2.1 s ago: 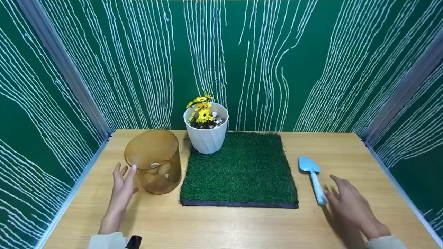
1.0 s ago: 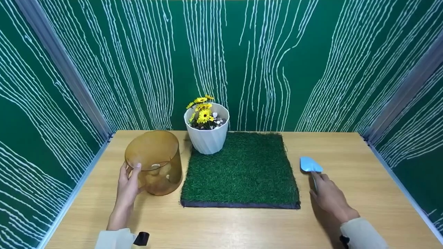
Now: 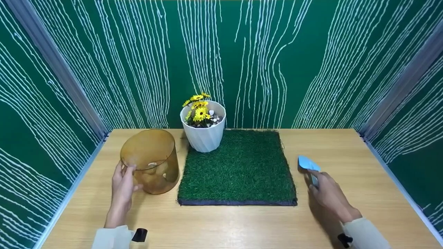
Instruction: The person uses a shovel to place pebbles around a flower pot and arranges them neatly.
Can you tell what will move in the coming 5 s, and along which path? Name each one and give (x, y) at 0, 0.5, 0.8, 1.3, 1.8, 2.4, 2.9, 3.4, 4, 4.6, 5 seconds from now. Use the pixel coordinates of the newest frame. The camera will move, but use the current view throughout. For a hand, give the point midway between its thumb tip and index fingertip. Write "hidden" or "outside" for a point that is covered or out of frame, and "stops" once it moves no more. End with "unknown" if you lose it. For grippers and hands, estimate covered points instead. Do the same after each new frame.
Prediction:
translucent amber plastic container: (151, 160) (151, 164) (149, 168) (145, 173) (143, 179) (140, 186) (141, 193) (142, 199) (149, 211) (158, 215) (168, 218)
light blue toy shovel: (311, 171) (316, 174) (314, 176) (315, 178) (312, 181) (309, 188) (307, 191) (305, 194) (303, 195) (302, 190) (301, 191)
left hand: (136, 159) (132, 161) (130, 164) (125, 168) (122, 172) (120, 177) (121, 183) (127, 184) (136, 192) (146, 200) (157, 203)
right hand: (319, 176) (321, 180) (320, 181) (323, 184) (324, 185) (320, 190) (325, 190) (323, 201) (321, 193) (317, 186) (315, 186)

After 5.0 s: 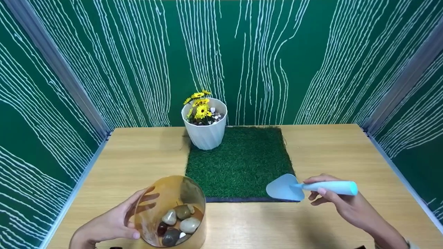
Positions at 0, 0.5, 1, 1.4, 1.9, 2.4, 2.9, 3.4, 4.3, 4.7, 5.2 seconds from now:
translucent amber plastic container: (171, 215) (188, 216) (199, 216) (209, 216) (217, 215) (226, 215) (230, 216) stops
light blue toy shovel: (304, 187) (302, 191) (299, 188) (293, 184) (284, 183) (266, 188) (252, 192) (240, 203) (234, 204) (232, 205) (230, 208)
left hand: (160, 200) (175, 201) (188, 204) (197, 203) (205, 205) (213, 205) (218, 206) (222, 204) stops
right hand: (318, 182) (315, 186) (315, 183) (311, 178) (303, 175) (284, 181) (263, 188) (247, 196) (237, 197) stops

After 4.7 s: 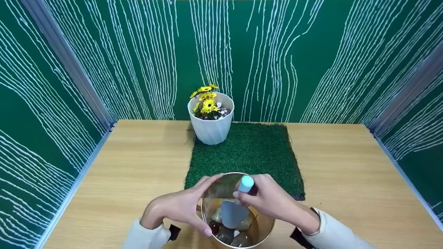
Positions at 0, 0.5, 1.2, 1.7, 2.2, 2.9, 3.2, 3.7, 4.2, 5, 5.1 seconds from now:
light blue toy shovel: (239, 201) (237, 204) (236, 202) (234, 210) (235, 213) (236, 219) (237, 218) (237, 216) (236, 220) (244, 210) (245, 209)
right hand: (243, 194) (242, 194) (240, 195) (237, 206) (240, 208) (242, 212) (242, 208) (241, 211) (242, 214) (252, 192) (255, 191)

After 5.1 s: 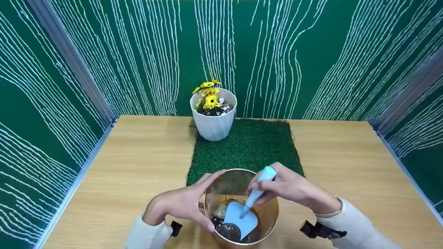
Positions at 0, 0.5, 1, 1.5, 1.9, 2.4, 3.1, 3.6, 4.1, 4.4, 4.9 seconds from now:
light blue toy shovel: (248, 205) (252, 203) (255, 202) (259, 190) (270, 161) (270, 143) (261, 140) (258, 142) (259, 142) (261, 140) (270, 134)
large dark gray pebble: (229, 232) (230, 230) (231, 226) (235, 208) (244, 172) (244, 148) (239, 138) (238, 138) (235, 142) stops
right hand: (258, 187) (264, 184) (269, 181) (278, 169) (294, 143) (294, 128) (284, 133) (278, 135) (275, 137) (275, 134) (289, 128)

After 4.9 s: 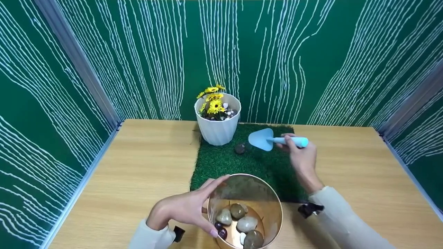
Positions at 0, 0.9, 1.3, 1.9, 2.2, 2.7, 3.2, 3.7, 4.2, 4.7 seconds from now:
light blue toy shovel: (274, 140) (286, 158) (274, 177) (257, 198) (251, 206) (240, 213) (235, 219) (239, 227) (244, 220) (254, 212)
glossy dark red pebble: (222, 233) (222, 233) (222, 233) (222, 233) (222, 233) (222, 233) (227, 239) (230, 241) (233, 244) (234, 241)
right hand: (293, 134) (315, 146) (300, 166) (269, 190) (257, 202) (245, 210) (241, 216) (245, 222) (251, 211) (265, 194)

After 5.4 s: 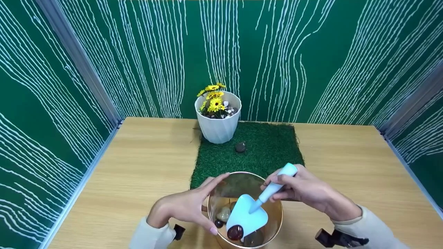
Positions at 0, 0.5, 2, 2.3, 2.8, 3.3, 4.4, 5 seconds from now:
light blue toy shovel: (259, 203) (266, 178) (273, 141) (270, 141) (280, 131) (288, 142) (239, 206) (231, 216)
glossy dark red pebble: (235, 232) (239, 201) (250, 137) (247, 139) stops
right hand: (276, 181) (287, 158) (292, 136) (287, 137) (301, 127) (317, 129) (248, 203) (239, 219)

